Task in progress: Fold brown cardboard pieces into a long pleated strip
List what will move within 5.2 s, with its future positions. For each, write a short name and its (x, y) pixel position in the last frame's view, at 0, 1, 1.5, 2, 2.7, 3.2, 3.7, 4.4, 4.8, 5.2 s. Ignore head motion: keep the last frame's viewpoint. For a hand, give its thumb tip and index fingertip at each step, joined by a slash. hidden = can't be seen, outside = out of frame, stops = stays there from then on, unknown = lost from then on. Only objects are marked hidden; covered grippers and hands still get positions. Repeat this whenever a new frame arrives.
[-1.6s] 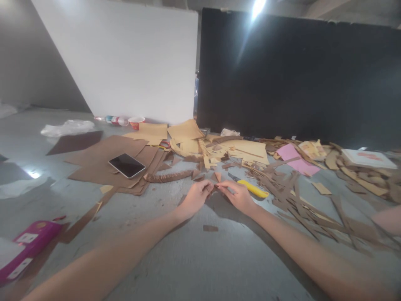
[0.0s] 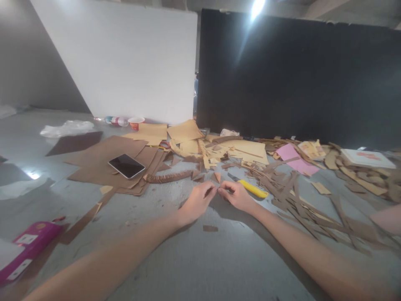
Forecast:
left hand: (216, 188)/(214, 197) (217, 191)/(214, 199) (217, 189)/(215, 198) (214, 186)/(215, 194) (214, 186)/(216, 194) (216, 189)/(215, 198) (215, 195)/(219, 192) (216, 189)/(216, 196) (215, 183)/(215, 190) (215, 182)/(216, 186)
right hand: (218, 190)/(222, 197) (218, 187)/(222, 193) (224, 181)/(221, 186) (222, 185)/(221, 185) (219, 188)/(220, 186) (219, 186)/(222, 191) (219, 187)/(226, 194) (225, 182)/(225, 197) (224, 185)/(216, 186) (221, 188)/(215, 186)

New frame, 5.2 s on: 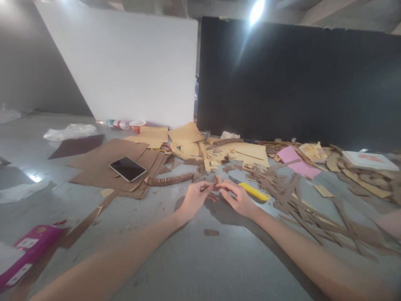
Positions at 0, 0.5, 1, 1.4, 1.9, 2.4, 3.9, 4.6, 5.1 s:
long pleated cardboard strip: (169, 181) (169, 181) (169, 181) (169, 181) (169, 181) (169, 181) (194, 190) stops
small folded brown cardboard piece: (214, 186) (213, 185) (215, 187) (216, 191) (217, 189) (223, 182) (224, 181) (221, 181) (218, 185)
left hand: (216, 185)/(217, 189) (213, 183)/(213, 186) (215, 184)/(214, 189) (217, 189)/(217, 194) (218, 191)/(218, 197) (203, 183)/(207, 175) (211, 195)/(216, 188) stops
right hand: (222, 191)/(216, 189) (221, 191)/(211, 191) (224, 188)/(220, 192) (217, 192)/(222, 199) (219, 188)/(222, 195) (222, 185)/(220, 186) (225, 178)/(222, 184) (225, 181)/(220, 182) (220, 186)/(219, 184)

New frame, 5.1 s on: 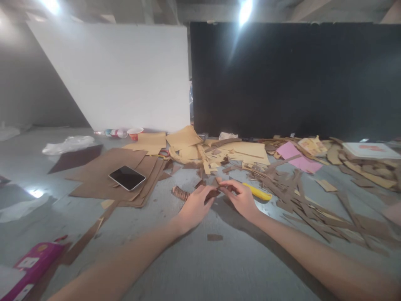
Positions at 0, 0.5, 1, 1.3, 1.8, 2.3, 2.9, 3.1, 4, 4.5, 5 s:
left hand: (212, 198)/(217, 192) (214, 198)/(217, 189) (213, 197)/(215, 191) (212, 195)/(214, 189) (212, 196)/(214, 192) (213, 199)/(217, 196) (212, 198)/(215, 195) (213, 198)/(216, 195) (212, 198)/(217, 195) (212, 198)/(216, 192) (209, 190)/(215, 182)
right hand: (221, 188)/(220, 187) (220, 190)/(220, 189) (221, 191)/(218, 186) (220, 191)/(220, 192) (221, 191)/(219, 193) (219, 190)/(220, 197) (218, 194)/(218, 198) (218, 193)/(219, 195) (217, 193)/(218, 198) (217, 192)/(218, 197) (223, 186)/(221, 193)

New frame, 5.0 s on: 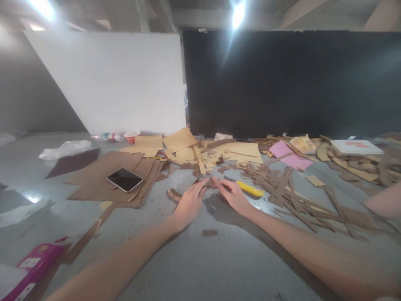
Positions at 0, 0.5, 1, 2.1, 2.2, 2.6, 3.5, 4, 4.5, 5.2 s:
long pleated cardboard strip: (186, 198) (186, 198) (188, 199) (188, 199) (188, 199) (182, 199) (169, 186) stops
small folded brown cardboard piece: (214, 183) (214, 185) (211, 189) (211, 192) (211, 192) (212, 190) (214, 186) (216, 186) (216, 185) (211, 192)
brown cardboard wedge: (196, 183) (196, 183) (196, 183) (196, 183) (196, 183) (196, 183) hidden hidden (198, 180) (203, 192)
left hand: (204, 189)/(210, 181) (205, 190)/(211, 186) (207, 192)/(213, 188) (208, 194)/(214, 190) (208, 194)/(214, 191) (206, 195)/(210, 195) (200, 195)/(208, 186) (205, 199)/(218, 188) (199, 194)/(206, 186) (206, 191)/(208, 196)
right hand: (217, 184)/(215, 191) (217, 185)/(215, 190) (214, 189)/(214, 192) (213, 192)/(216, 198) (213, 193)/(216, 199) (216, 187)/(215, 193) (216, 186)/(215, 192) (215, 186)/(217, 191) (219, 185)/(223, 191) (211, 192)/(212, 197)

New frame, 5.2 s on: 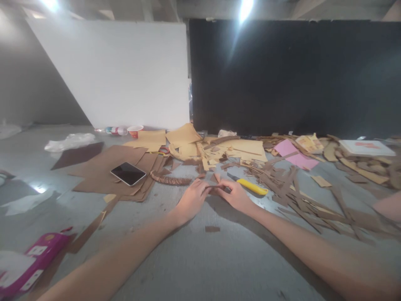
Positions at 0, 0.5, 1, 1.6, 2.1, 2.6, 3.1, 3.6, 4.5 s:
brown cardboard wedge: (207, 188) (206, 190) (214, 216) stops
left hand: (209, 188)/(211, 193) (206, 185)/(202, 194) (213, 190)/(215, 190) (211, 184)/(209, 188) (213, 184)/(211, 191) (217, 190)/(212, 192) (217, 190)/(213, 192) (215, 188)/(213, 198) (216, 190)/(212, 198)
right hand: (215, 189)/(215, 194) (220, 181)/(226, 189) (215, 189)/(221, 196) (213, 194)/(211, 194) (215, 188)/(218, 191) (216, 187)/(218, 187) (215, 187)/(216, 190) stops

